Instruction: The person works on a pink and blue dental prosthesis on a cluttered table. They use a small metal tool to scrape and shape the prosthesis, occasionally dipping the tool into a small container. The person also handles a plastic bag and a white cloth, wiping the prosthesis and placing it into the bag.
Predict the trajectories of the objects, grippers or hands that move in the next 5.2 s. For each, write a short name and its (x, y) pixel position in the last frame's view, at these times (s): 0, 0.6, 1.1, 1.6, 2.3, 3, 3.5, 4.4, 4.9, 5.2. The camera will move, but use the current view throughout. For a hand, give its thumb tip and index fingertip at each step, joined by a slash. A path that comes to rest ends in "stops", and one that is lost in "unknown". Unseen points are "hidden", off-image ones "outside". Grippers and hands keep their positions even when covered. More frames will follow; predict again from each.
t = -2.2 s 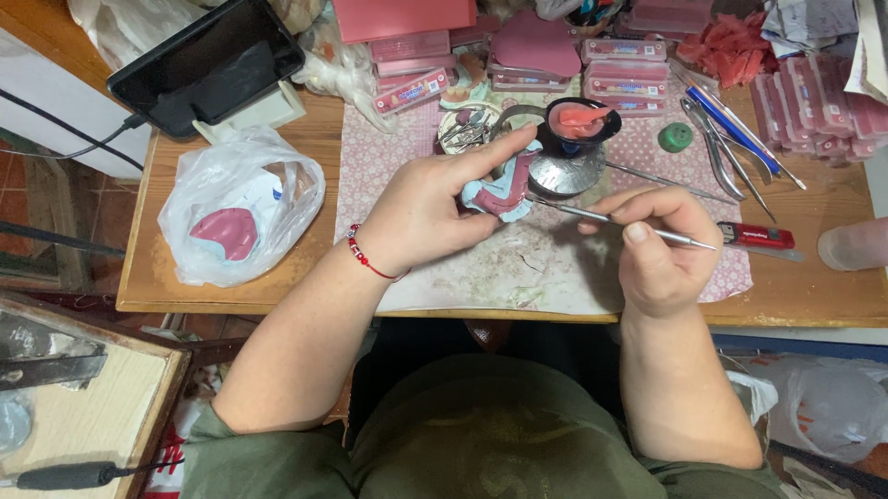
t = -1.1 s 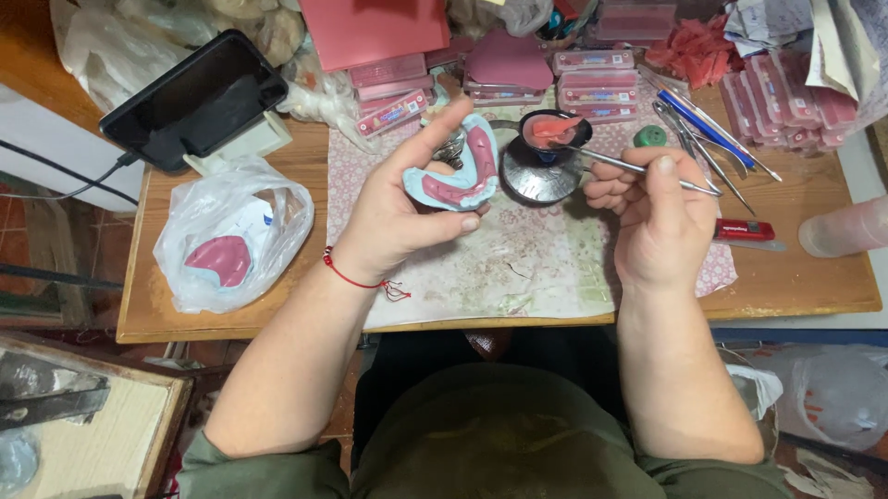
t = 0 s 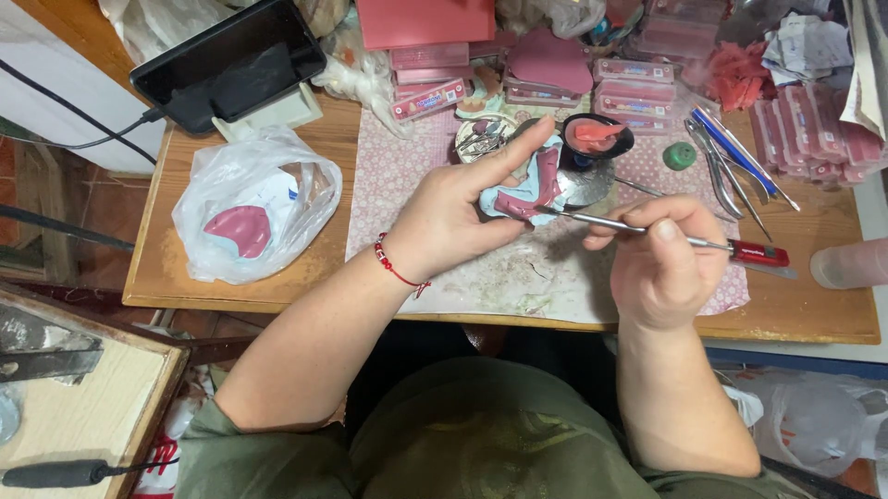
blue dental cast with U-shaped pink wax: (527, 186) (528, 184) (528, 184) (528, 183) (531, 188) (530, 188) (530, 186) (520, 179) (517, 196) (524, 207)
metal wax carving tool: (635, 229) (630, 231) (612, 227) (689, 173) (628, 229) (629, 232) (624, 236) (704, 177) (706, 197) (654, 238)
left hand: (511, 225)/(547, 129) (510, 225)/(546, 129) (515, 225)/(547, 127) (518, 223)/(540, 123) (520, 227)/(547, 129) (513, 228)/(549, 134) (513, 222)/(548, 133) (528, 225)/(541, 122) (528, 238)/(541, 152) (512, 244)/(551, 167)
right hand: (657, 224)/(632, 222) (646, 230)/(629, 223) (630, 222)/(610, 218) (715, 159)/(685, 164) (646, 221)/(616, 218) (656, 228)/(626, 226) (650, 234)/(624, 230) (734, 170)/(702, 168) (722, 185)/(699, 184) (677, 233)/(654, 230)

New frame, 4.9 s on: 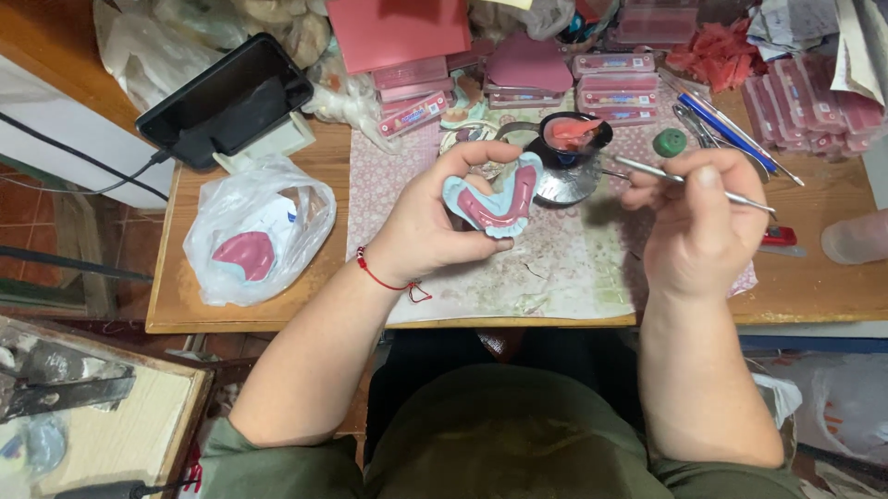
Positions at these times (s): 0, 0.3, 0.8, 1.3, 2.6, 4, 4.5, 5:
blue dental cast with U-shaped pink wax: (495, 200) (503, 210) (503, 211) (502, 213) (483, 199) outside outside (267, 246)
metal wax carving tool: (687, 183) (635, 229) (634, 234) (634, 231) (745, 243) hidden hidden hidden
left hand: (510, 240)/(514, 156) (496, 247)/(525, 169) (494, 244)/(526, 171) (511, 247)/(526, 172) (505, 236)/(503, 153) outside outside (176, 341)/(145, 318)
right hand: (698, 170)/(679, 170) (653, 222)/(633, 221) (650, 230)/(631, 225) (655, 229)/(634, 223) (805, 191)/(810, 175) unknown

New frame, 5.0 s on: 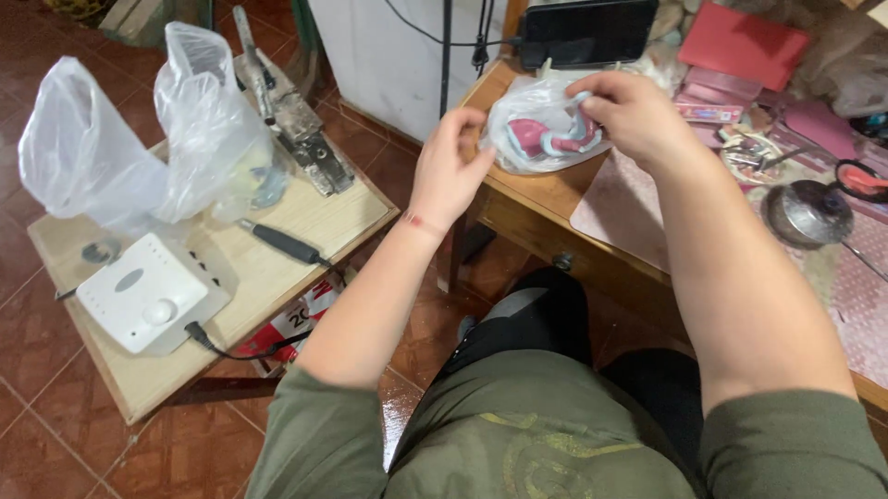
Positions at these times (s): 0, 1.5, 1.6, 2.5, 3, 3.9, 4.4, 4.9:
blue dental cast with U-shaped pink wax: (572, 130) (484, 178) (461, 173) (277, 224) (298, 207) stops
white plastic bag: (545, 122) (509, 170) (490, 167) (279, 215) (296, 200) stops
clear plastic bag: (219, 128) (219, 128) (219, 128) (219, 128) (219, 128) (421, 105) (581, 87) (600, 65)
left hand: (489, 150)/(481, 123) (494, 202)/(474, 194) (463, 198)/(451, 194) (265, 238)/(270, 231) (294, 238)/(273, 196) unknown

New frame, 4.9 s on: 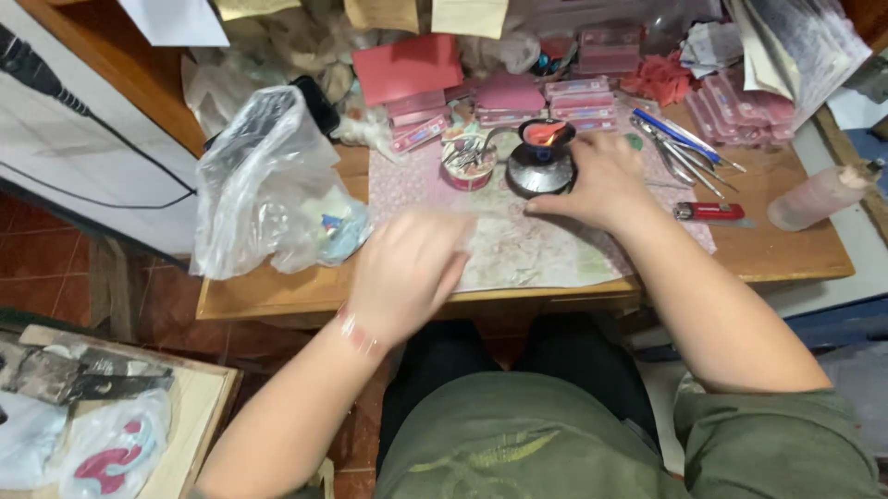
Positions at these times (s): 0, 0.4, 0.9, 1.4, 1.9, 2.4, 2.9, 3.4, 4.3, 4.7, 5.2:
clear plastic bag: (275, 187) (275, 187) (275, 187) (275, 187) (275, 187) (322, 243) (337, 237) (318, 229) (341, 220) (337, 214) (333, 206)
folded yellow and blue paper note: (325, 226) (325, 226) (325, 226) (325, 226) (325, 226) (325, 226) (325, 226) (325, 226) (297, 198) (286, 186) (287, 188)
left hand: (459, 257)/(466, 215) (488, 190)/(493, 87) (490, 170)/(492, 81) (494, 178)/(485, 76) (284, 239)/(234, 203) (321, 290)/(293, 266) (339, 309)/(307, 296) (328, 270)/(278, 218) (317, 222)/(313, 217) (318, 203)/(295, 209) (317, 211)/(298, 205)
right hand: (527, 206)/(566, 153) (530, 204)/(566, 154) (536, 221)/(567, 161) (539, 233)/(565, 159) (459, 274)/(452, 265) (333, 277)/(357, 257) (363, 266)/(351, 207) (353, 256)/(362, 254) (370, 245)/(345, 193) (357, 213)/(348, 187) (353, 215)/(345, 177)

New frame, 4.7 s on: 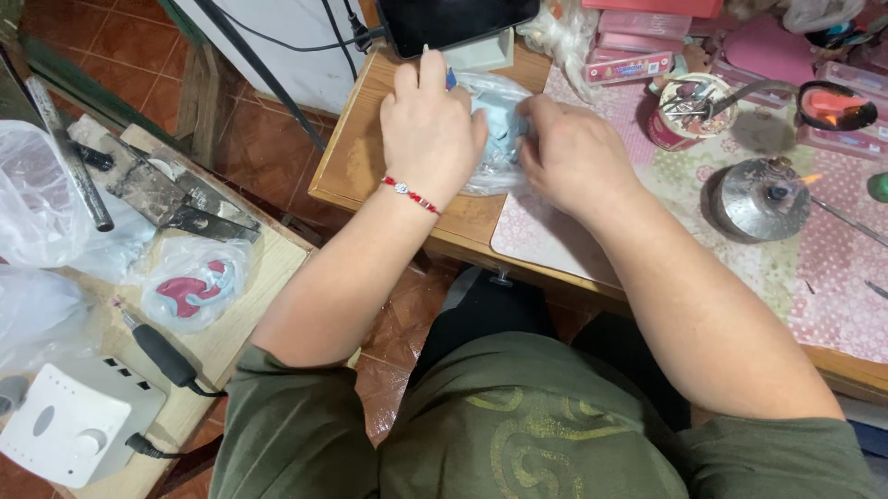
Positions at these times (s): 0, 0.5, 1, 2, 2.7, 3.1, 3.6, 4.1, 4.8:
clear plastic bag: (491, 134) (494, 125) (478, 145) (455, 135) (443, 134) stops
plain light blue dental cast: (497, 128) (497, 128) (480, 140) (563, 178) (728, 322) outside outside outside outside
folded yellow and blue paper note: (451, 79) (454, 83) (447, 106) (410, 109) (415, 118) stops
left hand: (481, 115)/(452, 113) (479, 126)/(459, 110) (468, 157)/(468, 125) (462, 141)/(444, 122) (678, 312)/(683, 261) (838, 459)/(875, 412) outside outside outside
right hand: (526, 146)/(524, 110) (520, 147)/(534, 97) (493, 153)/(494, 114) (550, 179)/(577, 140) (652, 312)/(693, 288) outside/(820, 441) outside outside outside

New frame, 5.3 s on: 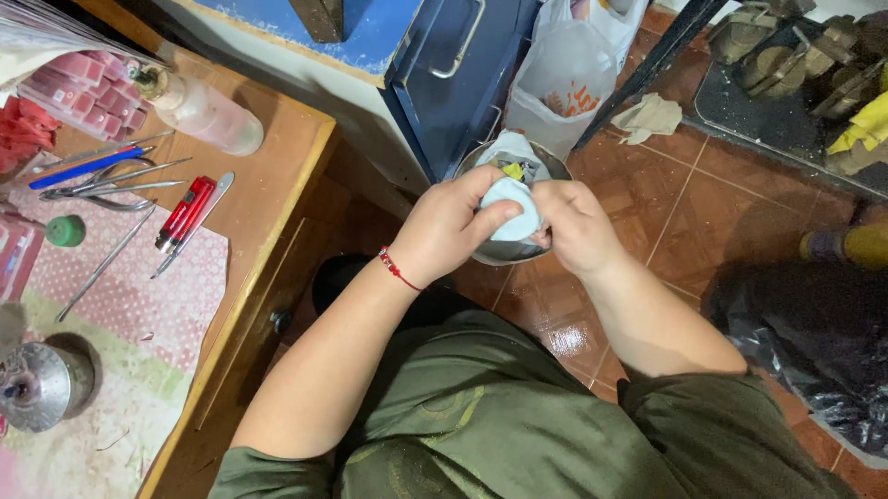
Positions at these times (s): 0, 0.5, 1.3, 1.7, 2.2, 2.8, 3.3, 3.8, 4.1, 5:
plain light blue dental cast: (509, 211) (510, 210) (492, 187) (491, 208) (318, 346) outside stops
left hand: (516, 205)/(509, 193) (511, 199)/(515, 200) (508, 227)/(489, 151) (489, 252)/(477, 173) (333, 393)/(252, 354) outside outside outside outside outside
right hand: (542, 179)/(538, 224) (540, 195)/(540, 230) (546, 178)/(536, 179) (487, 221)/(498, 244) (525, 213)/(503, 165) outside outside outside outside outside

